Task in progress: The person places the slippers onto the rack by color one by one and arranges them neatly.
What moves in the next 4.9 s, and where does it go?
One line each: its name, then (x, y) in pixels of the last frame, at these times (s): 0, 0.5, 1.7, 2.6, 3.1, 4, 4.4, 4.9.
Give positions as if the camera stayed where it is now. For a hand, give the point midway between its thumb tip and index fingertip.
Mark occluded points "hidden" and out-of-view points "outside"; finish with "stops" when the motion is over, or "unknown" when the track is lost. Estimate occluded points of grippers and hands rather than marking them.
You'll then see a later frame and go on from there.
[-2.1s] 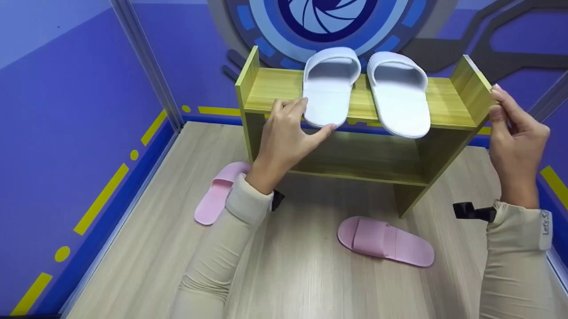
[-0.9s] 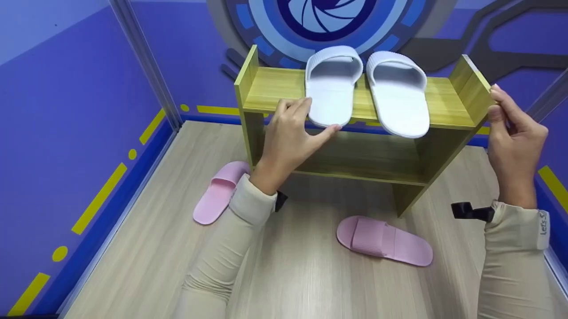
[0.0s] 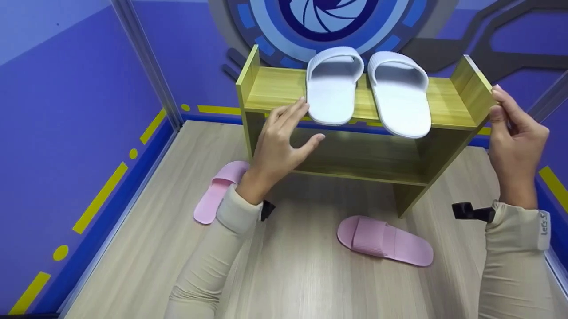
left hand: (319, 124) (296, 141) (240, 185) (223, 199) (219, 203) (214, 208) (206, 207) (200, 211)

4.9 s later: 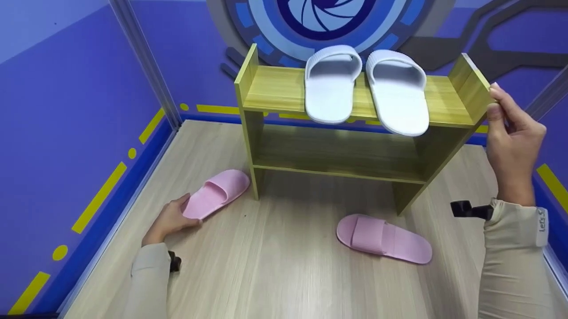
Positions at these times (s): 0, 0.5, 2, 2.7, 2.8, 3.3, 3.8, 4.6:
pink slipper: (216, 195) (210, 198) (219, 215) (241, 216) (245, 215) (254, 206) (267, 200) (288, 190)
left hand: (200, 210) (195, 213) (199, 225) (219, 224) (222, 223) (230, 215) (241, 210) (263, 204)

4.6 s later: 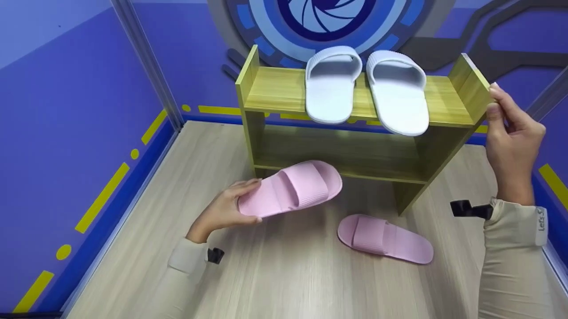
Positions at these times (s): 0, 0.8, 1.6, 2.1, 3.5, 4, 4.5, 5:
pink slipper: (289, 190) (306, 172) (319, 158) (320, 157) (319, 157) (321, 156) stops
left hand: (264, 204) (285, 192) (308, 179) (311, 176) (307, 181) (313, 181) (310, 179) (317, 180)

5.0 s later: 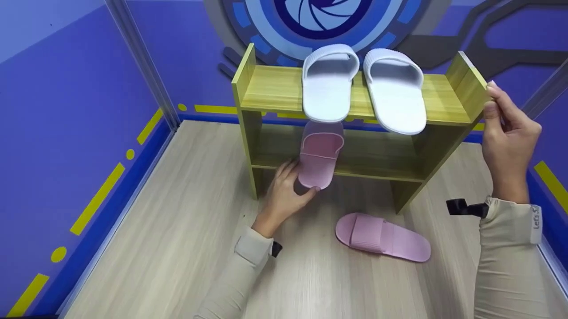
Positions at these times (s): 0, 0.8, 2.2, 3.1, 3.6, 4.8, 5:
left hand: (314, 179) (318, 175) (315, 173) (282, 147) (253, 120) (244, 86) (244, 87)
right hand: (488, 99) (488, 98) (488, 99) (474, 138) (440, 180) (409, 236) (409, 239)

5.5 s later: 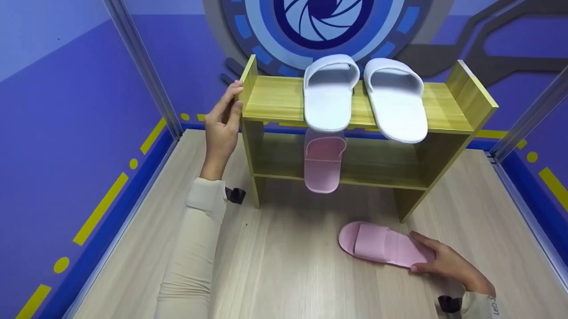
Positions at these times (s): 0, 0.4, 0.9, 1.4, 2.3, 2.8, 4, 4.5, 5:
pink slipper: (387, 245) (387, 246) (387, 245) (387, 245) (384, 242) (384, 237) (385, 228) (386, 221) (385, 209)
right hand: (411, 252) (414, 256) (413, 256) (414, 255) (414, 253) (416, 248) (419, 239) (422, 233) (423, 225)

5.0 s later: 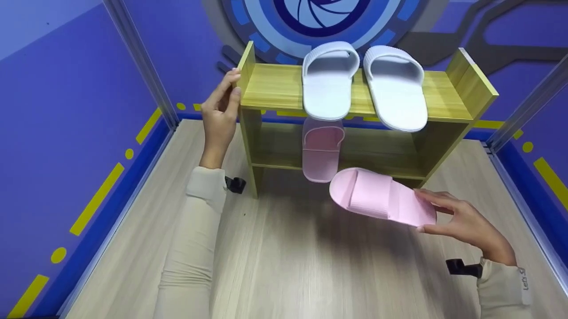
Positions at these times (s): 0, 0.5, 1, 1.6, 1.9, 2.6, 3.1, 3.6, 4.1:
pink slipper: (383, 198) (380, 177) (374, 160) (374, 151) (375, 150) (374, 147) (371, 149) (369, 151) (362, 150)
right hand: (420, 213) (414, 202) (400, 190) (389, 178) (387, 176) (384, 176) (380, 178) (380, 178) (372, 181)

